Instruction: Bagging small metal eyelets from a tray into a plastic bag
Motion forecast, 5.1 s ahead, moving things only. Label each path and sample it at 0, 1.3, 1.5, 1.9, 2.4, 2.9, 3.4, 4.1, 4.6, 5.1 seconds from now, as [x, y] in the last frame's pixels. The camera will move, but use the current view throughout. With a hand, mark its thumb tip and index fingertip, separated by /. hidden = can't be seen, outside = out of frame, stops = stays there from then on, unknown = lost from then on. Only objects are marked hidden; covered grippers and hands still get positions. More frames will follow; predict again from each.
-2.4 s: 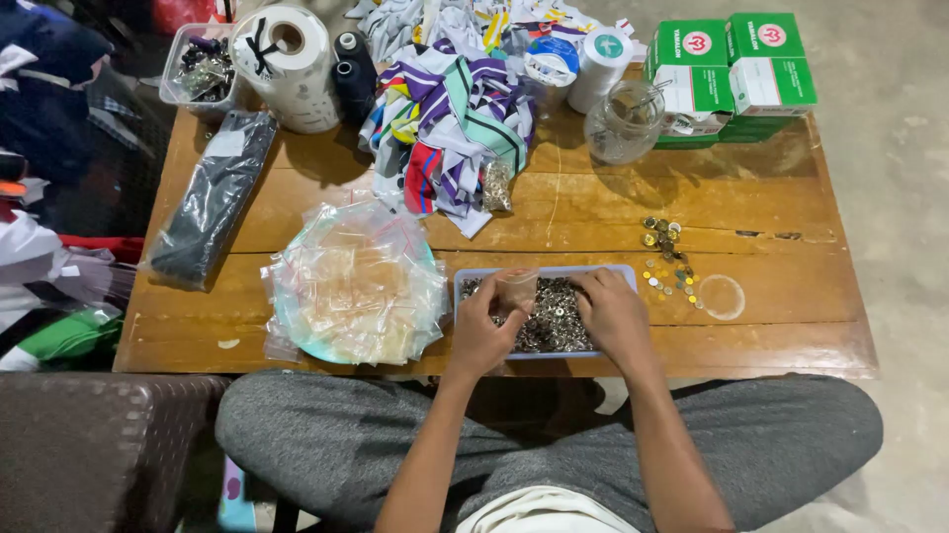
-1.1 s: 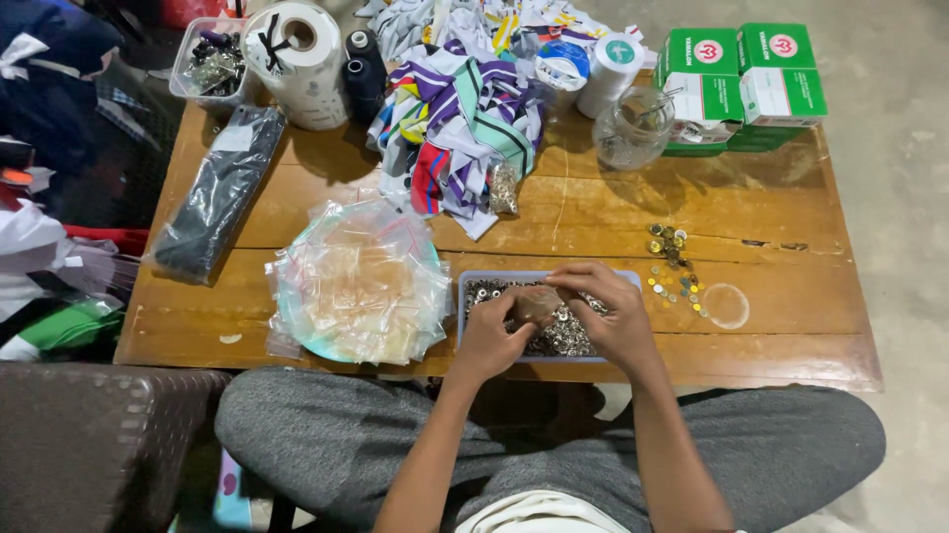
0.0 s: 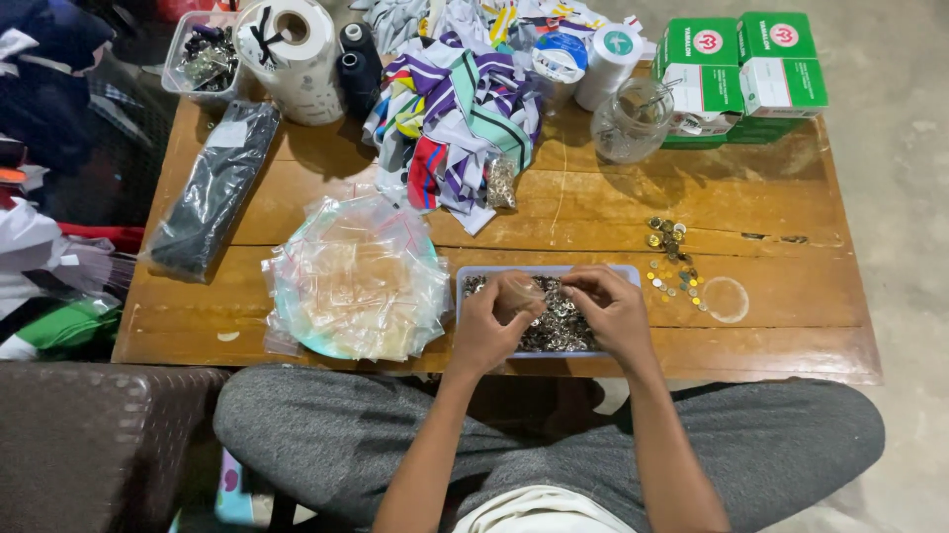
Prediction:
small clear zip bag: [517, 293] [501, 279] [511, 281] [511, 283] [512, 281] [514, 282] [514, 282] [529, 302] [526, 291] [518, 285]
left hand: [547, 308]/[530, 280] [526, 291]/[501, 258] [541, 295]/[509, 260] [532, 294]/[518, 263] [528, 293]/[517, 263] [533, 297]/[520, 267] [534, 297]/[523, 268] [554, 319]/[544, 290] [541, 317]/[534, 272] [537, 303]/[515, 271]
right hand: [564, 289]/[565, 279] [555, 299]/[550, 289] [567, 295]/[558, 286] [571, 297]/[567, 284] [553, 317]/[551, 303] [556, 310]/[552, 294] [556, 302]/[550, 296] [573, 296]/[571, 288] [576, 290]/[567, 273] [554, 313]/[549, 291]

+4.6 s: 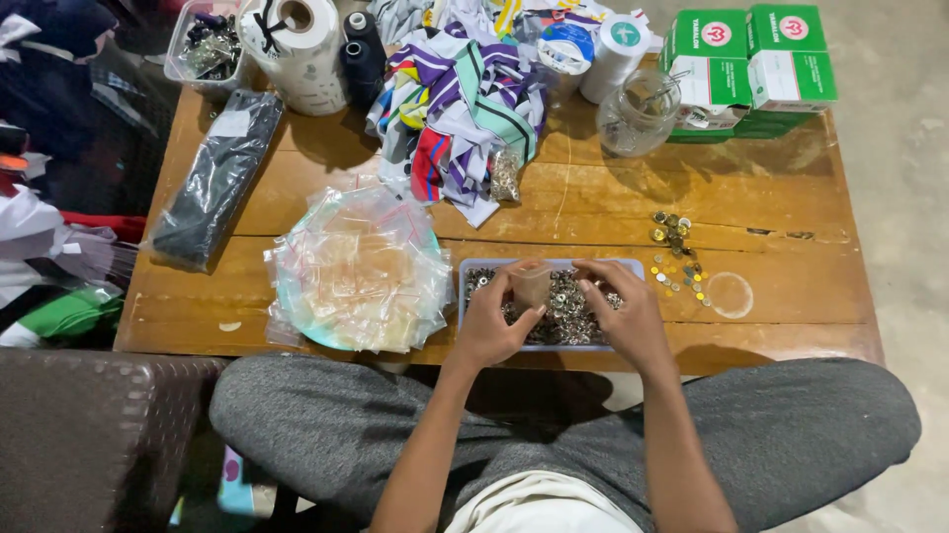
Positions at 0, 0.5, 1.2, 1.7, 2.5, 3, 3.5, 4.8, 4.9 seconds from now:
small clear zip bag: [529, 284] [521, 278] [515, 276] [518, 278] [539, 297] [522, 283] [528, 282] [551, 300] [554, 303]
left hand: [544, 310]/[538, 264] [541, 297]/[519, 264] [543, 290]/[527, 269] [538, 292]/[527, 288] [554, 309]/[545, 291] [534, 288]/[536, 274] [543, 297]/[531, 277] [560, 315]/[558, 294] [564, 316]/[561, 296]
right hand: [581, 283]/[571, 266] [557, 306]/[553, 284] [579, 300]/[562, 276] [571, 283]/[564, 267] [557, 283]/[547, 261] [573, 321]/[570, 304] [569, 321]/[562, 310] [575, 289]/[569, 277] [569, 295]/[560, 286]

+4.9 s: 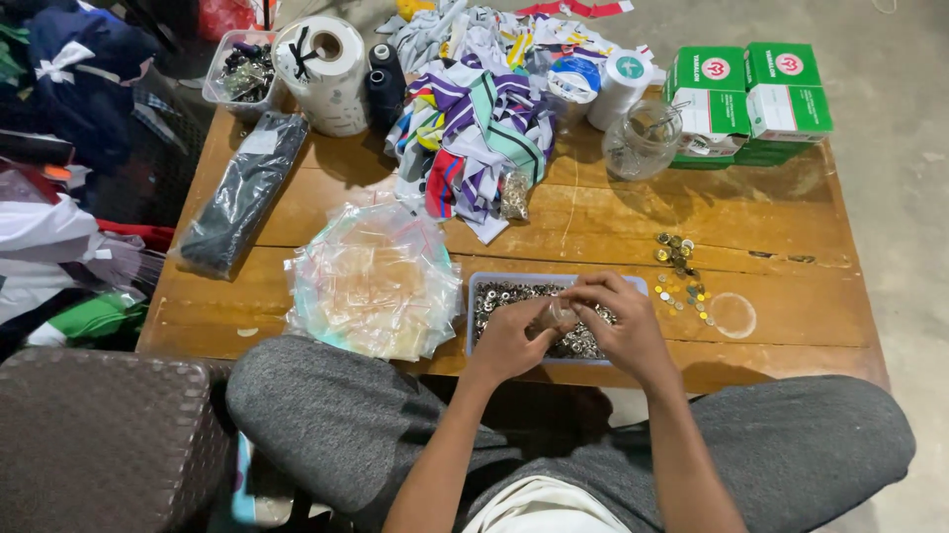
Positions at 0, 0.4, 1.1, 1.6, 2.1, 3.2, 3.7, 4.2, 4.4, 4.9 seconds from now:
small clear zip bag: [558, 314] [538, 306] [532, 292] [520, 279] [540, 295] [542, 305] [546, 310] [557, 322] [556, 323] [547, 312]
left hand: [567, 326]/[565, 307] [547, 317]/[551, 302] [557, 303]/[543, 288] [541, 299]/[532, 264] [558, 306]/[550, 286] [559, 316]/[556, 292] [572, 327]/[561, 290] [568, 340]/[568, 303] [570, 340]/[569, 303] [557, 315]/[570, 305]
right hand: [573, 306]/[564, 297] [585, 294]/[574, 290] [571, 316]/[563, 299] [590, 298]/[565, 283] [575, 315]/[560, 300] [578, 330]/[561, 325] [586, 309]/[579, 301] [581, 313]/[576, 307] [574, 316]/[571, 308] [586, 299]/[587, 291]

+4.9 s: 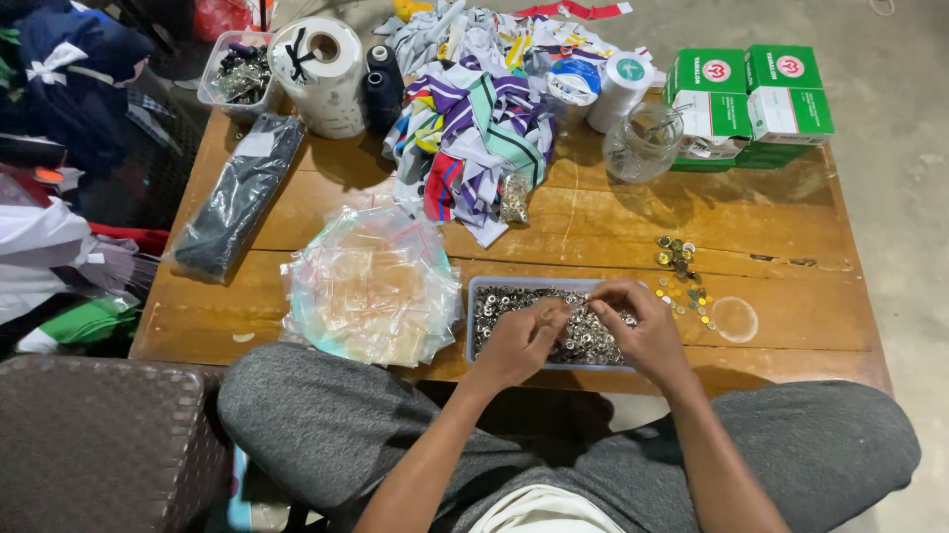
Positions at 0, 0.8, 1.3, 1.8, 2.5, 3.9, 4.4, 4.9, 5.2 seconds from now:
small clear zip bag: [550, 318] [550, 300] [538, 304] [534, 306] [553, 317] [546, 312] stops
left hand: [560, 321]/[573, 311] [561, 317]/[555, 293] [560, 308]/[547, 289] [562, 311]/[550, 289] [559, 334]/[568, 310] [566, 322]/[563, 307] [562, 318]/[565, 300] [570, 336]/[561, 306] [566, 329]/[560, 309]
right hand: [589, 306]/[590, 297] [586, 306]/[577, 292] [578, 313]/[575, 301] [573, 323]/[575, 315] [570, 318]/[562, 307] [581, 310]/[576, 294] [574, 327]/[576, 319] [579, 318]/[573, 303] [573, 327]/[571, 316]

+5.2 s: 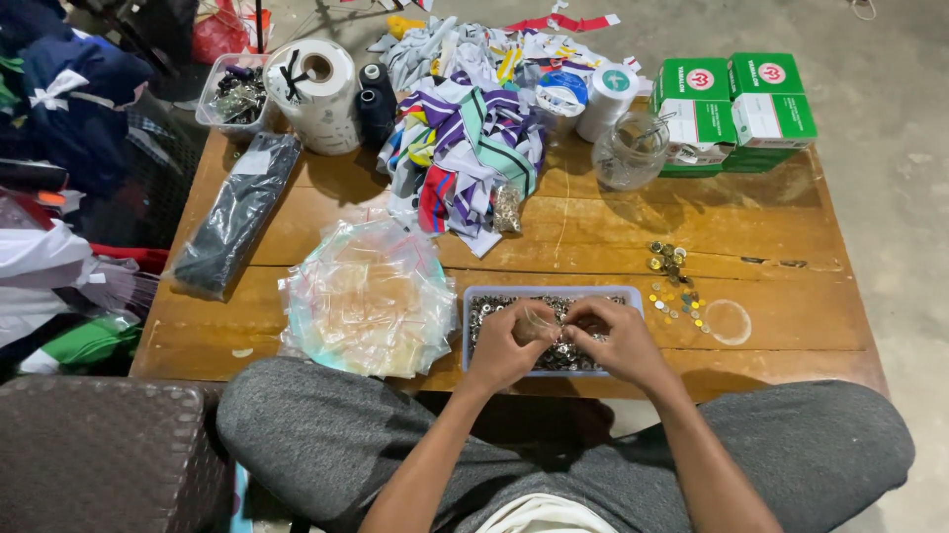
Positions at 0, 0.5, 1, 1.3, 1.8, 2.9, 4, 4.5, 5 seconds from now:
small clear zip bag: [535, 324] [537, 328] [542, 327] [545, 333] stops
right hand: [567, 333]/[565, 322] [566, 330]/[569, 307] [567, 335]/[571, 294] [566, 334]/[572, 286] [560, 331]/[566, 302] [559, 328]/[565, 301] [560, 335]/[558, 308] stops

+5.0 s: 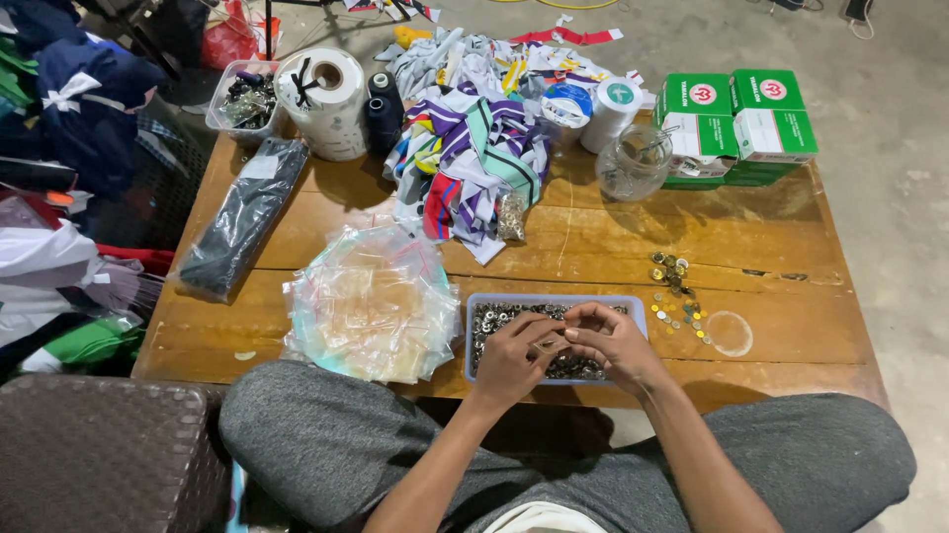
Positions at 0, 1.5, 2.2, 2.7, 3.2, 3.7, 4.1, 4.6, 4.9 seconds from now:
small clear zip bag: [549, 343] [549, 342] [535, 316] [539, 320] [531, 320] [534, 323] [541, 323] [544, 325] [543, 333]
left hand: [562, 338]/[563, 327] [561, 367]/[564, 330] [559, 332]/[542, 316] [564, 339]/[548, 312] [541, 336]/[538, 307] [549, 334]/[540, 302] [560, 338]/[546, 306] [562, 344]/[552, 309] [565, 350]/[556, 319]
right hand: [563, 335]/[566, 317] [567, 346]/[562, 338] [562, 346]/[555, 330] [570, 341]/[565, 329] [585, 347]/[568, 329] [583, 342]/[566, 324] [576, 341]/[564, 324] [575, 327]/[570, 319] [571, 325]/[570, 320]

